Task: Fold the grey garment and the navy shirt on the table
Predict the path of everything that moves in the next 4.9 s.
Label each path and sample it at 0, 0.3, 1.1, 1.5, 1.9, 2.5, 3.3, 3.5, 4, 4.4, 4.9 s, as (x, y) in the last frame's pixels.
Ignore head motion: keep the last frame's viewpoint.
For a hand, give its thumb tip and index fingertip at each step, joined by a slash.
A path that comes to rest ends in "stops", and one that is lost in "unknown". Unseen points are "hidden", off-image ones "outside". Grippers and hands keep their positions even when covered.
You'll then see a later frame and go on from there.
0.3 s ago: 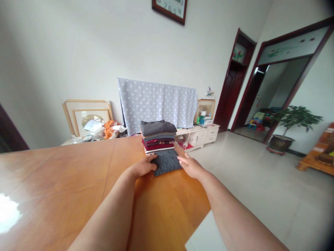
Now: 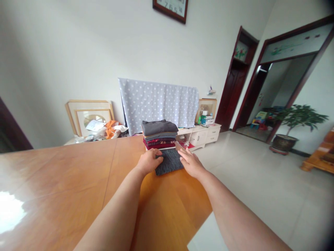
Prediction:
left hand: (161, 159)/(161, 155) (167, 167)/(163, 156) (158, 155)/(157, 153) (144, 161)/(144, 161) (82, 219)/(91, 210) outside outside outside outside outside outside
right hand: (181, 159)/(178, 151) (174, 162)/(174, 155) (183, 154)/(181, 152) (185, 154)/(183, 151) (184, 157)/(181, 154) (158, 158)/(165, 153) (156, 158)/(156, 157) (142, 168)/(141, 167) (61, 221)/(69, 219) (54, 242)/(74, 248) outside

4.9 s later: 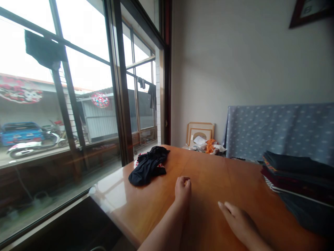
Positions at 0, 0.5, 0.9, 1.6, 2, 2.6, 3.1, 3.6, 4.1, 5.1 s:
navy shirt: (147, 169) (147, 169) (148, 169) (158, 169) (158, 170) (176, 180) (198, 200) (203, 206) (208, 203) (213, 201)
left hand: (188, 181)/(189, 180) (158, 178)/(157, 176) (155, 183)/(153, 180) (172, 186)/(168, 185) (172, 186)/(169, 183) (211, 229)/(214, 232) (185, 173)/(186, 177) (180, 182)/(179, 177) (186, 190)/(184, 180) (188, 182)/(190, 182)
right hand: (220, 205)/(227, 217) (219, 207)/(227, 219) (219, 208)/(227, 219) (219, 207)/(227, 219) (219, 208)/(228, 219) (221, 206)/(227, 217) (222, 201)/(223, 212) (232, 196)/(231, 198) (251, 193)/(255, 191) (264, 192)/(260, 191)

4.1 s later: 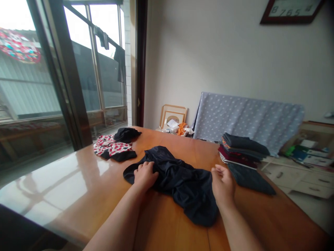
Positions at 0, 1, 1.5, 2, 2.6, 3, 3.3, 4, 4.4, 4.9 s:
navy shirt: (176, 183) (182, 180) (182, 183) (179, 181) (177, 174) (178, 177) (176, 171) (174, 171) (183, 181) (187, 179)
left hand: (156, 173)/(154, 164) (159, 165)/(161, 165) (153, 157)/(152, 164) (162, 166)/(159, 165) (160, 163)/(159, 165) (154, 155)/(155, 157) unknown
right hand: (213, 169)/(215, 167) (224, 167)/(220, 166) unknown

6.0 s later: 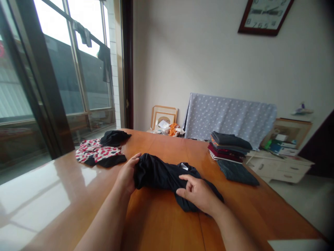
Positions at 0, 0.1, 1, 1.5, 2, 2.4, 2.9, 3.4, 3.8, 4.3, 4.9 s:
navy shirt: (170, 178) (169, 179) (172, 202) (167, 207) (173, 209) (182, 203) (187, 202) (179, 196) (174, 201) (173, 208) (170, 202)
left hand: (141, 160)/(141, 153) (141, 160)/(141, 152) (160, 182)/(159, 177) (145, 157)/(146, 160) (166, 175)/(169, 174) (166, 192)/(167, 192) (180, 194)/(179, 190) (145, 156)/(155, 155) (141, 155)/(152, 155) (170, 180)/(171, 172) (152, 161)/(152, 163)

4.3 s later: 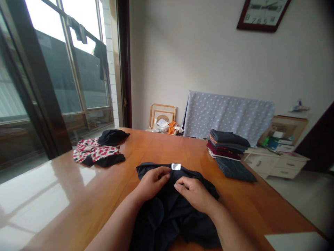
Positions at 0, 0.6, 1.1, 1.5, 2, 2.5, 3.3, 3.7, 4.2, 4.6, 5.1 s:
navy shirt: (172, 206) (169, 200) (166, 198) (165, 197) (175, 196) (176, 199) (170, 189) (170, 186) (180, 189) (181, 190) (178, 190)
left hand: (169, 178)/(170, 171) (150, 160)/(151, 162) (144, 159)/(147, 160) (148, 158)/(152, 160) (161, 164)/(162, 165) (164, 181)/(166, 174) (150, 160)/(148, 161) (142, 158)/(141, 159) (179, 187)/(179, 187) (178, 186)/(180, 179) (174, 198)/(174, 194)
right hand: (177, 186)/(178, 189) (181, 192)/(179, 189) (187, 181)/(185, 175) (181, 181)/(178, 178) (210, 160)/(200, 155) unknown

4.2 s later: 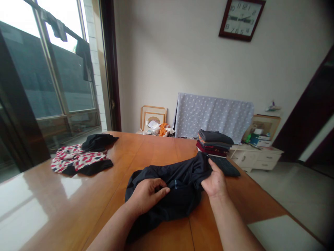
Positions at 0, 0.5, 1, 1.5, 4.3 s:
navy shirt: (170, 192) (171, 193) (169, 192) (175, 202) (148, 219)
left hand: (168, 190)/(168, 190) (168, 188)/(170, 182) (165, 201)/(165, 198) (168, 225)/(158, 223) (78, 177)/(70, 172)
right hand: (207, 160)/(204, 154) (199, 161)/(193, 158) (178, 181)/(176, 178) (207, 150)/(206, 144) (219, 175)/(217, 160)

